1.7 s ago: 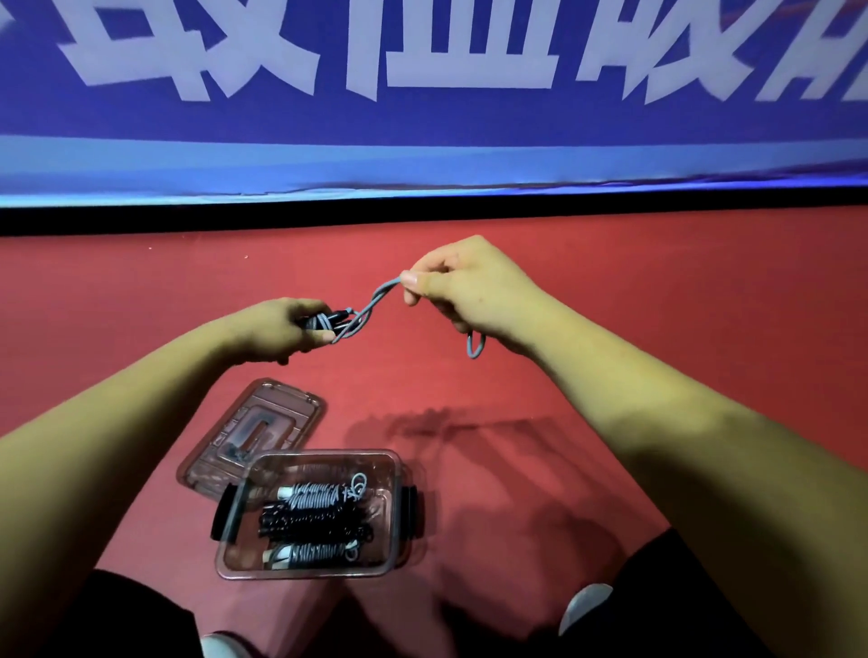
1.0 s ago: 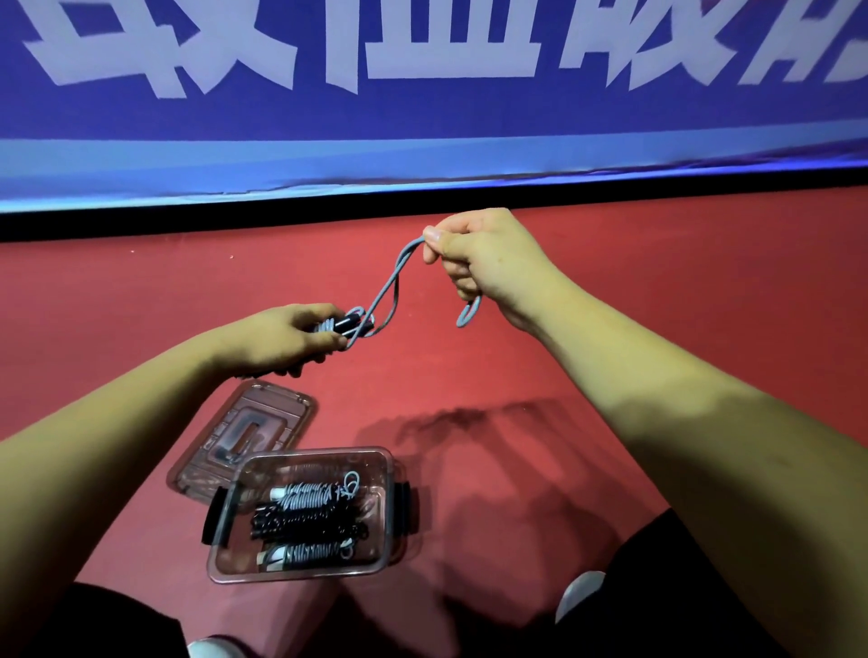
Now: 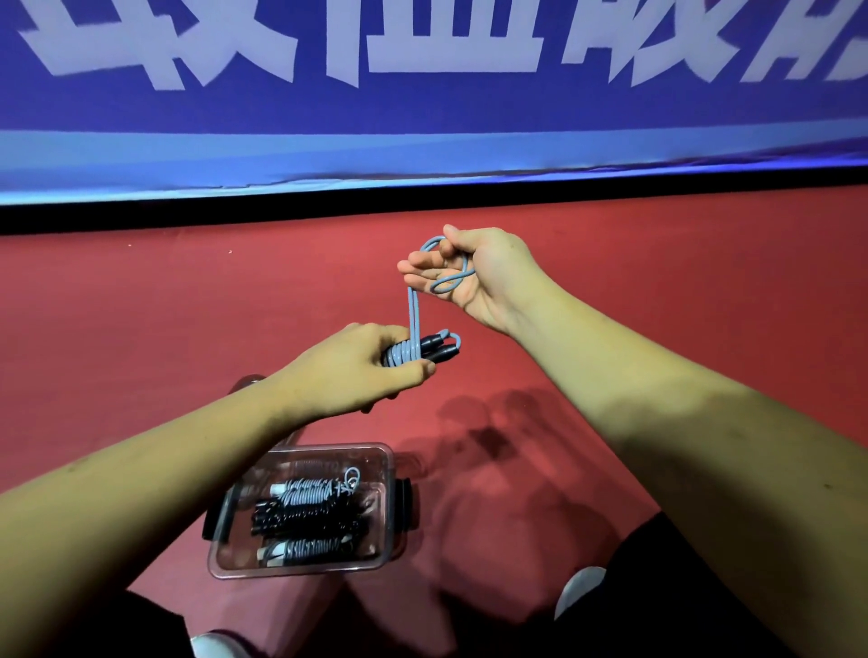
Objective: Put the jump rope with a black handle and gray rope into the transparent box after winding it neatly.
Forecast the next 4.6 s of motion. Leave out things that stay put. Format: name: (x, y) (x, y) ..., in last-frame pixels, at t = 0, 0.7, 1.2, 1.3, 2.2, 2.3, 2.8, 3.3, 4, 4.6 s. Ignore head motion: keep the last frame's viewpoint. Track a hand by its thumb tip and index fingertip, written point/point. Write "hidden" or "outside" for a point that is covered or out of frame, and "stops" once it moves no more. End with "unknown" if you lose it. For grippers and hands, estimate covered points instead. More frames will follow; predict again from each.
gray jump rope with black handles: (397, 355) (279, 274) (326, 288) (321, 307) (389, 361) (392, 364) (345, 308) (337, 320) (361, 331) (351, 302)
left hand: (434, 363)/(407, 374) (315, 236)/(311, 249) (349, 305)/(335, 293) (358, 299)/(345, 301) (443, 379)/(404, 382) (452, 362)/(404, 389) (399, 276)/(396, 228) (367, 326)/(365, 314) (396, 364)/(394, 332) (393, 275)/(384, 261)
right hand: (444, 234)/(442, 248) (409, 296)/(404, 312) (384, 292)/(412, 312) (382, 279)/(417, 296) (389, 276)/(411, 299) (386, 279)/(407, 303) (412, 273)/(417, 304) (392, 303)/(416, 304) (361, 276)/(378, 309) (397, 257)/(412, 272)

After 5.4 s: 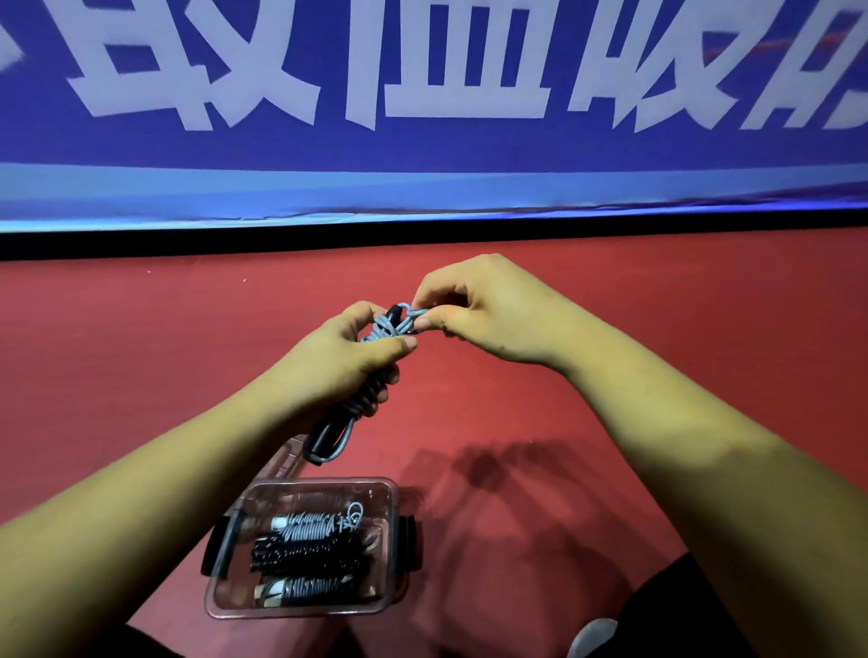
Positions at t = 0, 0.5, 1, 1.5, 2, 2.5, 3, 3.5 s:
gray jump rope with black handles: (362, 380) (352, 380) (362, 397) (383, 375) (403, 378) (386, 422) (373, 413) (359, 366)
left hand: (413, 335)/(401, 332) (408, 333)/(401, 334) (427, 385)/(413, 387) (436, 378)/(426, 378) (453, 395)/(410, 402) (442, 366)/(423, 409) (422, 354)/(414, 401) (421, 351)/(404, 339)
right hand: (419, 318)/(417, 322) (422, 314)/(417, 305) (392, 338)/(401, 333) (391, 321)/(416, 326) (385, 337)/(413, 336) (394, 329)/(409, 335) (399, 312)/(403, 336) (407, 303)/(442, 310)

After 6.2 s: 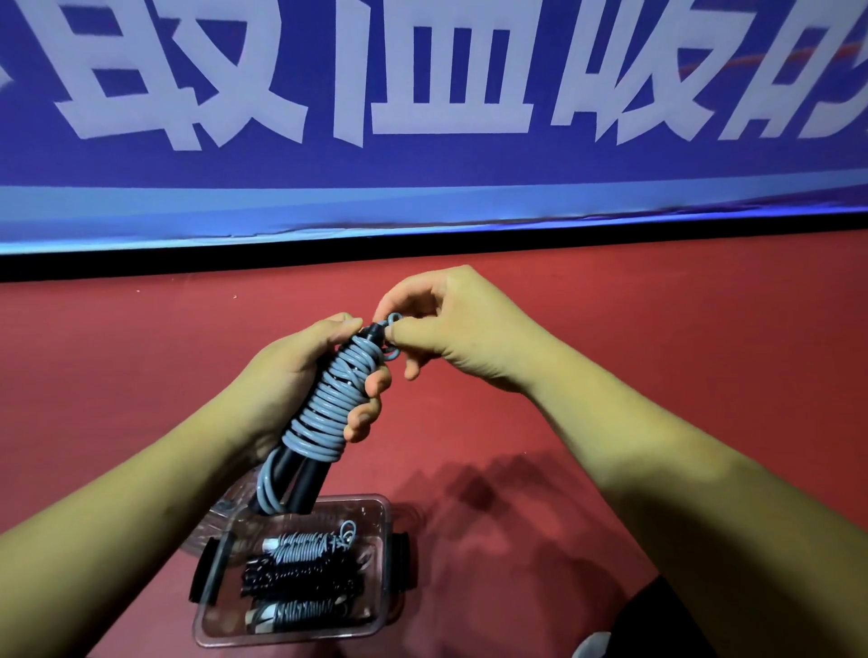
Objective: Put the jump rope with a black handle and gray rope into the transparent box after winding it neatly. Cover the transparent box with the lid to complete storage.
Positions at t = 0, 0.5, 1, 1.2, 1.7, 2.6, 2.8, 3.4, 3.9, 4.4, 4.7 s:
gray jump rope with black handles: (330, 410) (359, 414) (342, 414) (345, 404) (340, 390) (343, 414) (336, 411) (331, 415) (352, 384) (300, 523) (309, 537)
right hand: (397, 333)/(380, 330) (401, 337)/(407, 337) (404, 329)/(404, 328) (383, 315)/(395, 296) (378, 316)/(378, 294) (387, 346)/(385, 338) (372, 329)/(391, 335) (374, 336)/(379, 345) (402, 350)/(407, 358) (341, 508)/(343, 511) (344, 530)/(347, 538)

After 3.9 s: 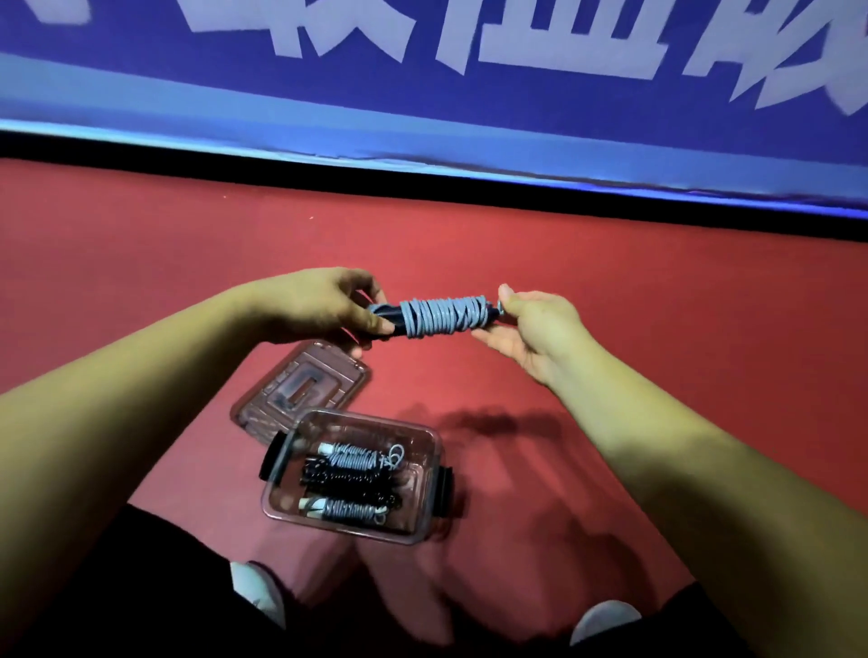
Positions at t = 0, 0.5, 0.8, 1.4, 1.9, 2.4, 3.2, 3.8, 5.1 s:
gray jump rope with black handles: (434, 317) (355, 436) (359, 451) stops
transparent box lid with black handle: (298, 389) (298, 389) (298, 389) (297, 383) (299, 392) (314, 338) (357, 461) (353, 466) (357, 422)
left hand: (383, 334)/(380, 319) (308, 422)/(308, 418) (316, 435)/(321, 433) (248, 404)/(247, 417) (261, 427)/(265, 429) (236, 348)/(254, 342) (294, 449)/(278, 454) (297, 442)/(284, 449) (294, 415)/(284, 420)
right hand: (496, 293)/(501, 301) (398, 431)/(400, 434) (393, 452)/(395, 460) (351, 374)/(363, 371) (347, 370)/(357, 367) (385, 352)/(388, 343) (424, 455)/(432, 454) (426, 462)/(436, 467) (419, 434)/(431, 446)

